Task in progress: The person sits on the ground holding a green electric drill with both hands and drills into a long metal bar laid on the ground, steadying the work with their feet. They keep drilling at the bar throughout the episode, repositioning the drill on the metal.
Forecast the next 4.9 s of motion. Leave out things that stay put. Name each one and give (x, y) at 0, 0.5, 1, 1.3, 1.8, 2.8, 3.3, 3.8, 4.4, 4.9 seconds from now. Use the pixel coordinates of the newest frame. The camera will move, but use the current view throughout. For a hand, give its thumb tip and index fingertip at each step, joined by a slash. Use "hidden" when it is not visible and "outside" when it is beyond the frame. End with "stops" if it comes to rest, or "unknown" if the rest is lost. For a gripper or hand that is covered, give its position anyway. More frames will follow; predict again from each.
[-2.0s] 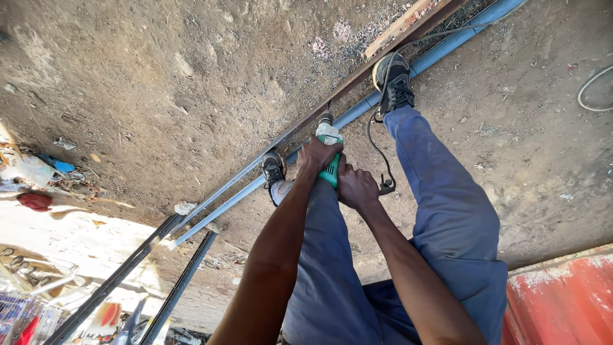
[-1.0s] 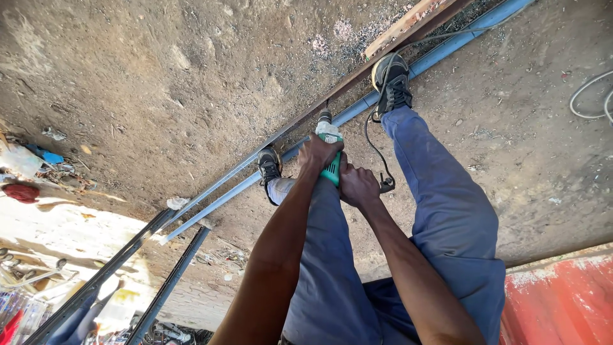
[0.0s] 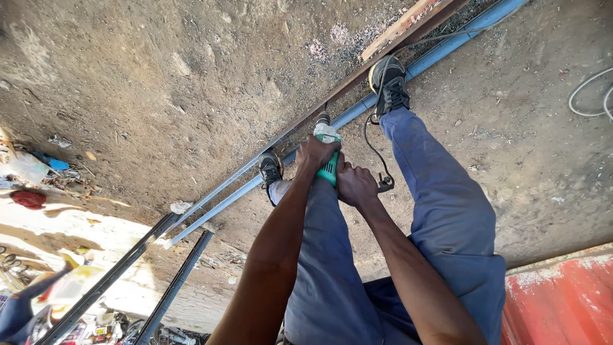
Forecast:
green electric drill: (327, 151) (327, 152) (324, 155) (323, 156) (330, 170) (351, 144) (351, 144) stops
left hand: (344, 148)/(317, 144) (343, 149)/(316, 144) (341, 150)/(317, 146) (339, 151)/(313, 145) (348, 167)/(320, 154) (373, 139)/(338, 133) (369, 138)/(334, 132) (368, 137)/(333, 131) (369, 135)/(337, 134) (365, 139)/(336, 133)
right hand: (341, 178)/(343, 163) (343, 178)/(343, 156) (339, 180)/(340, 159) (339, 179)/(338, 158) (341, 198)/(346, 175) (370, 175)/(368, 148) (369, 175)/(369, 146) (368, 173)/(368, 146) (369, 170)/(367, 144) (365, 171)/(364, 150)

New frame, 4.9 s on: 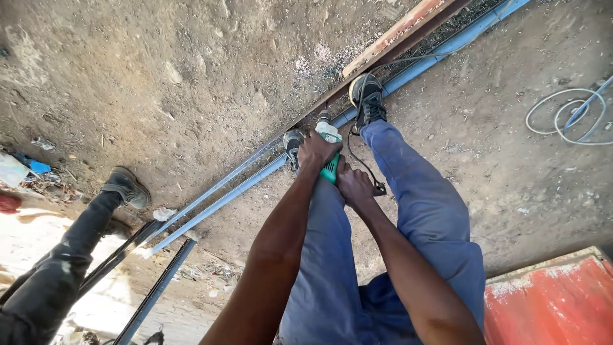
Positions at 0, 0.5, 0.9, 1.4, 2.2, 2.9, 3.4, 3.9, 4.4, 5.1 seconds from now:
left hand: (345, 146)/(318, 141) (342, 147)/(319, 136) (324, 146)/(326, 138) (326, 146)/(330, 135) (346, 149)/(320, 137) (344, 149)/(313, 132) (342, 148)/(312, 133) (341, 148)/(316, 133) (350, 145)/(325, 135) (350, 141)/(321, 131)
right hand: (345, 176)/(344, 158) (347, 175)/(346, 157) (345, 177)/(344, 156) (346, 178)/(346, 157) (345, 186)/(343, 164) (348, 182)/(344, 160) (345, 181)/(341, 162) (344, 179)/(343, 168) (357, 178)/(356, 163) (352, 179)/(352, 165)

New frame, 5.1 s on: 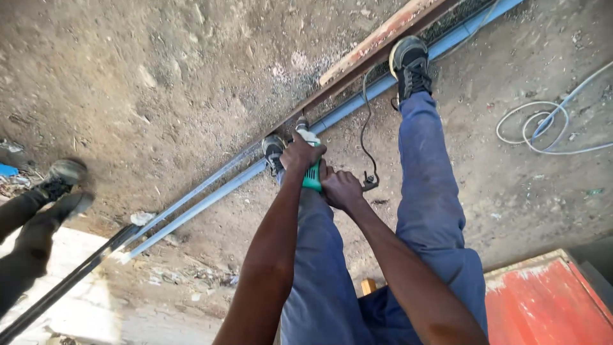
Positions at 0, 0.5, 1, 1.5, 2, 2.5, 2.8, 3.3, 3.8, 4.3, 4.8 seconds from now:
left hand: (324, 149)/(297, 138) (324, 150)/(297, 139) (324, 150)/(299, 141) (324, 150)/(298, 138) (319, 153)/(289, 145) (319, 152)/(293, 152) (315, 154)/(291, 152) (319, 156)/(299, 153) stops
right hand: (326, 187)/(326, 173) (325, 191)/(327, 173) (323, 191)/(327, 175) (322, 186)/(324, 173) (318, 182)/(319, 163) (321, 187)/(318, 163) (315, 188)/(314, 164) (326, 191)/(325, 173) (330, 189)/(328, 176) (329, 186)/(328, 174) (329, 184)/(326, 168)

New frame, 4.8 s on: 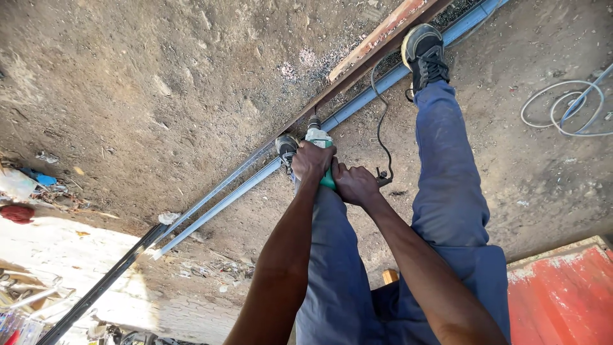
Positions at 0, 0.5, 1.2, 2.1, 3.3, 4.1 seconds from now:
right hand: (341, 183)/(338, 166) (338, 180)/(334, 159) (328, 183)/(331, 164) (334, 179)/(332, 158) (336, 183)/(334, 168) (334, 178)/(333, 160)

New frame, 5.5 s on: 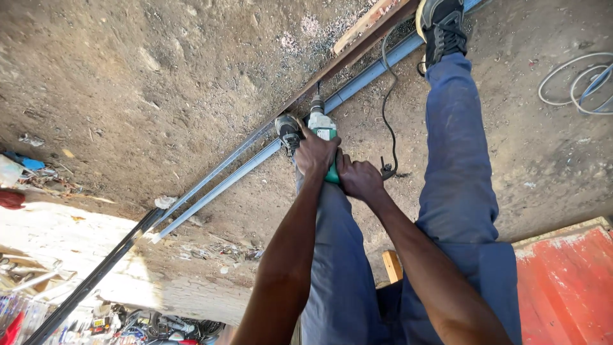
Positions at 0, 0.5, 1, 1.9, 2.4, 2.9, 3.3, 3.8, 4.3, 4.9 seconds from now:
green electric drill: (325, 143) (321, 142) (321, 141) (321, 139) (321, 138) (322, 137) (322, 139) (323, 133) (338, 138) (342, 131)
left hand: (339, 141)/(312, 137) (333, 141)/(308, 137) (329, 138)/(308, 136) (330, 135)/(309, 136) (335, 135)/(315, 138) (333, 127)/(313, 133) (333, 130)/(318, 137) (337, 125)/(311, 128) (358, 134)/(323, 129) (362, 126)/(327, 122)
right hand: (341, 176)/(342, 161) (337, 175)/(339, 163) (342, 171)/(339, 149) (343, 168)/(340, 151) (342, 162)/(338, 142) (346, 160)/(339, 144) (342, 160)/(336, 139) (344, 155)/(338, 135) (356, 166)/(354, 144) (359, 157)/(358, 135)

